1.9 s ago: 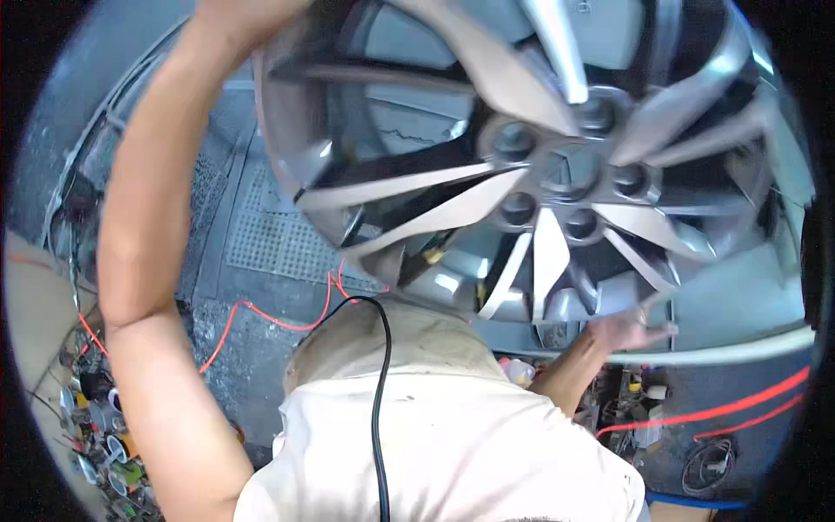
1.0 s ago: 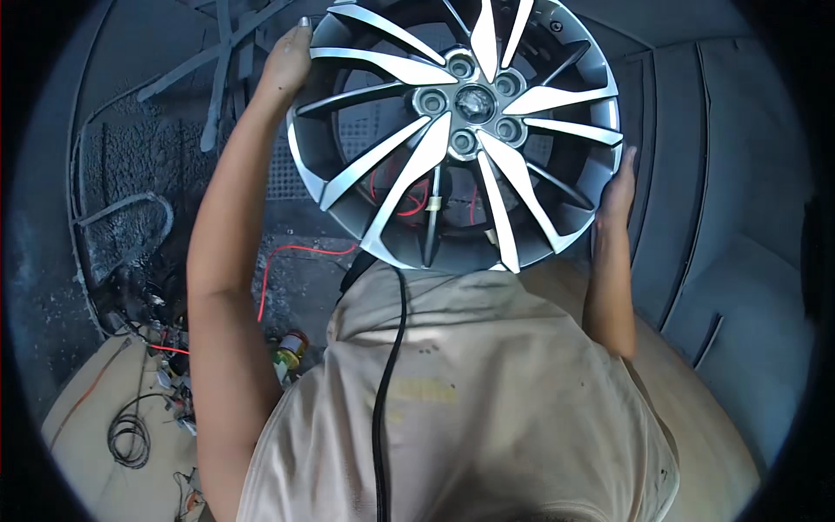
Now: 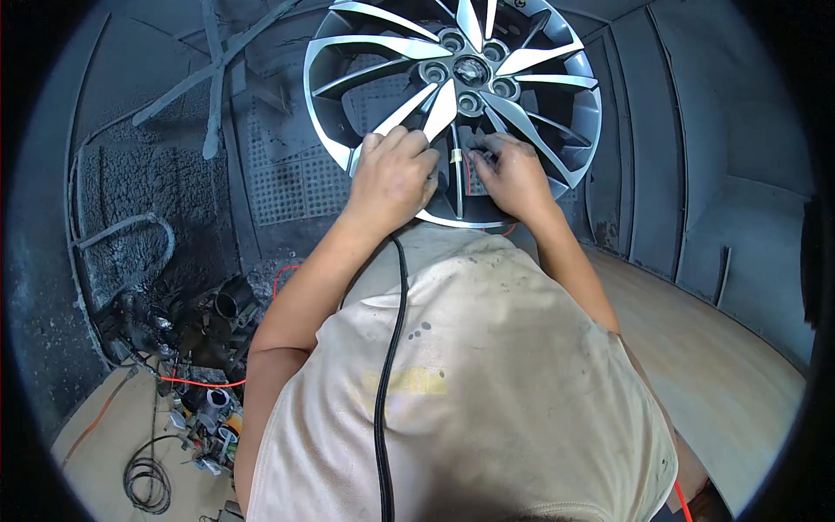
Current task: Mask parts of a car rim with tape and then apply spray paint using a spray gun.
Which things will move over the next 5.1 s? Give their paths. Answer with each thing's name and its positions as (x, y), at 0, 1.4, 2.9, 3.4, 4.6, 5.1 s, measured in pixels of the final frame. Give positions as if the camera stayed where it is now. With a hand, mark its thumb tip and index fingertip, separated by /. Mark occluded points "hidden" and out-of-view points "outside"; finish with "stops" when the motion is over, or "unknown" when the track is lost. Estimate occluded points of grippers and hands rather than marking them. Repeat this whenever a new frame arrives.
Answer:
silver and black alloy car rim: (462, 84) (462, 84) (462, 84) (462, 84) (462, 84) (493, 108)
small masking tape scrap: (457, 155) (445, 167) (474, 186) (463, 175) (247, 181) hidden
small masking tape scrap: hidden (523, 183) (572, 161) hidden hidden hidden
left hand: (432, 170)/(431, 160) (429, 172)/(430, 162) (445, 187)/(446, 182) (439, 178)/(440, 170) (252, 182)/(256, 184) (246, 185)/(253, 176)
right hand: (479, 156)/(480, 145) (530, 195)/(529, 172) (542, 167)/(554, 165) (557, 151)/(563, 157) (636, 217)/(637, 207) (597, 190)/(588, 194)

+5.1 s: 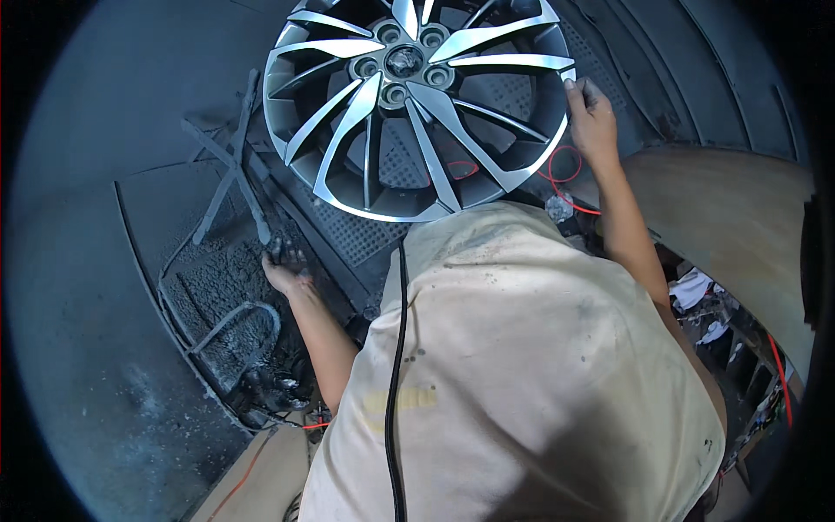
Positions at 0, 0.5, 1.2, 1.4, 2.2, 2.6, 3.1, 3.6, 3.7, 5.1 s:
silver and black alloy car rim: (410, 76) (418, 81) (420, 77) (421, 73) (397, 98) (405, 99) (418, 86) stops
left hand: (272, 254)/(274, 244) (399, 211)/(359, 178) (373, 166)/(336, 138) (400, 212)/(385, 177) (485, 231)/(489, 192) (489, 217)/(490, 191) (468, 199)/(458, 173) (485, 245)/(484, 223) (452, 268)/(452, 255) (454, 384)/(455, 371)
right hand: (566, 88)/(563, 97) (555, 114)/(573, 137) (567, 97)/(588, 122) (585, 73)/(597, 101) (534, 246)/(544, 249) (556, 306)/(564, 302) (575, 348)/(576, 351) (590, 331)/(587, 339) (590, 327)/(590, 332) (646, 231)/(643, 234)

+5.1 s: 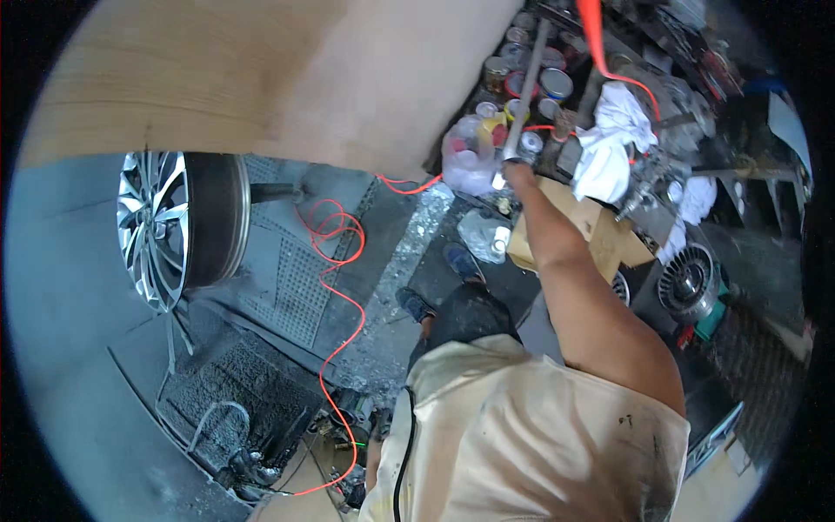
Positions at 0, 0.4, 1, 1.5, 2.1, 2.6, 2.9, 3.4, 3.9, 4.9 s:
roll of yellow masking tape: (494, 127) (505, 129) (392, 276) (310, 356) (281, 325) (250, 312) (256, 274) (228, 259) (222, 260) (212, 290)
left hand: (380, 416)/(379, 403) (380, 413)/(373, 405) (387, 343)/(372, 326) (317, 359)/(306, 343) (277, 335)/(265, 320) (202, 311)/(199, 305) (182, 270)/(180, 265) (169, 252)/(166, 244) (182, 246)/(172, 241) (187, 295)/(177, 273)
right hand: (516, 163)/(519, 168) (498, 122)/(493, 126) (414, 297)/(406, 287) (324, 364)/(307, 350) (298, 339)/(275, 312) (260, 331)/(242, 309) (262, 296)/(248, 272) (232, 279)/(219, 253) (228, 278)/(214, 254) (202, 288)/(213, 273)

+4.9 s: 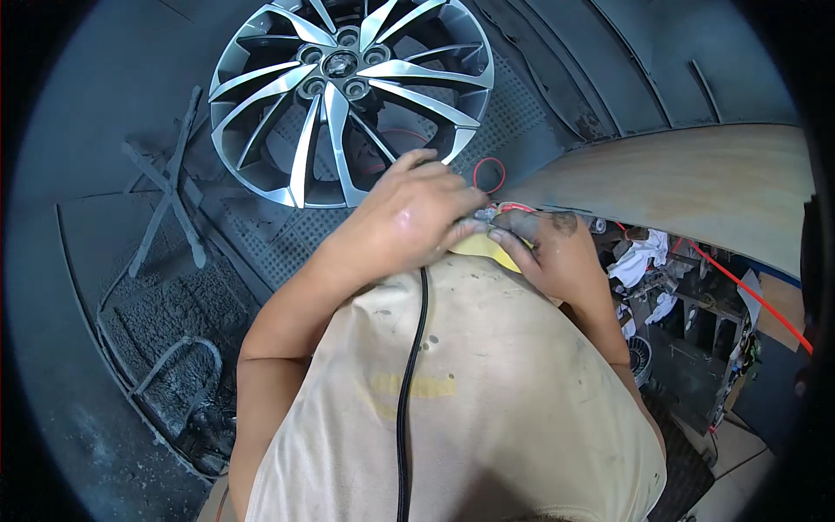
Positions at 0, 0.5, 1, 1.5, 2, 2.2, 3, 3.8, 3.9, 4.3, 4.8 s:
roll of yellow masking tape: (509, 243) (523, 253) (532, 203) (503, 227) (470, 213) (497, 232) (473, 188) (460, 194) stops
left hand: (470, 230)/(480, 197) (438, 239)/(443, 230) (282, 178)/(269, 155) (427, 185)/(424, 174) (383, 174)/(383, 174) (352, 158)/(351, 158) (358, 77)/(346, 72) (357, 88)/(348, 83) stops
right hand: (500, 235)/(507, 223) (514, 245)/(513, 240) (556, 177)/(547, 177) (486, 224)/(494, 189) (473, 264)/(477, 218) (492, 254)/(485, 219) (468, 190)/(467, 160) (447, 196)/(452, 170) (446, 197)/(452, 169) (445, 198)/(453, 169) (446, 202)/(452, 178)

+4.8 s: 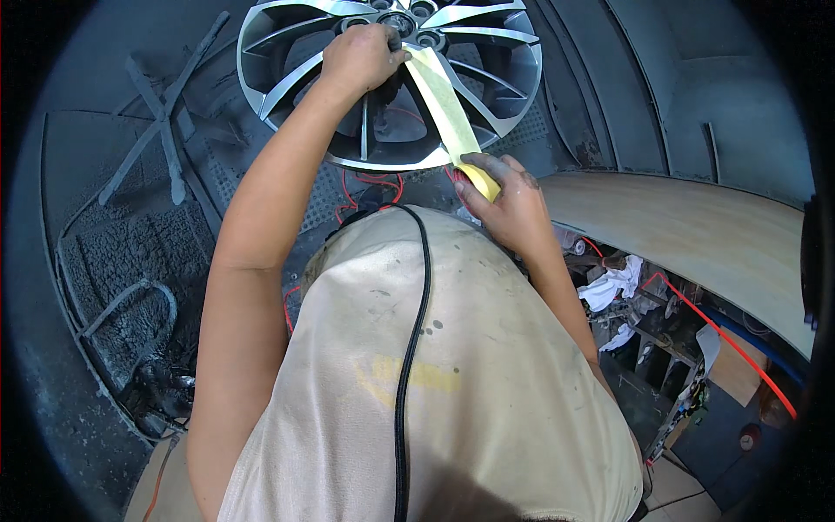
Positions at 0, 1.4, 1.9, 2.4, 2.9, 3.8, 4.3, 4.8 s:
roll of yellow masking tape: (476, 181) (476, 186) (480, 184) (481, 185) (483, 184) (468, 186) (459, 186) (481, 222)
left hand: (397, 53)/(387, 46) (396, 55)/(385, 48) (397, 53)/(384, 38) (395, 54)/(383, 39) (394, 54)/(382, 42) (431, 97)/(434, 68) (442, 157)/(451, 114) (441, 164)/(455, 130)
right hand: (465, 186)/(473, 165) (463, 193)/(469, 171) (468, 194)/(473, 171) (468, 196)/(473, 170) (467, 197)/(472, 169) (459, 198)/(466, 174) (449, 200)/(454, 178) (484, 226)/(483, 211)

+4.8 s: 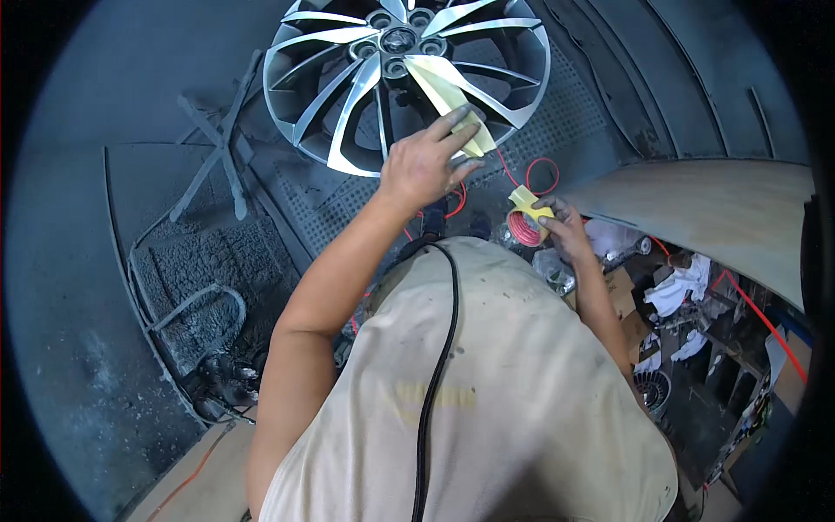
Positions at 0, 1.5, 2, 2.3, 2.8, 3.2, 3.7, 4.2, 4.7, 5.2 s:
silver and black alloy car rim: (402, 55) (384, 51) stops
roll of yellow masking tape: (530, 222) (399, 220) (367, 215) (366, 219) (353, 218) (352, 218) (354, 219) (348, 218) (350, 211) (397, 221)
long yellow masking tape strip: (451, 104) (470, 66) stops
left hand: (471, 165)/(477, 129) (375, 69)/(368, 63) (386, 71)/(379, 59) (389, 76)/(380, 62) (391, 75)/(382, 60) (391, 76)/(383, 62) (396, 84)/(386, 50) (388, 124)/(398, 53) (373, 95)/(363, 58) (354, 108)/(352, 106)
right hand: (533, 226)/(531, 210) (391, 243)/(379, 203) (359, 234)/(348, 192) (359, 240)/(347, 198) (351, 246)/(335, 197) (350, 248)/(335, 197) (350, 250)/(337, 197) (351, 232)/(341, 201) (367, 260)/(340, 250) (401, 250)/(382, 230)

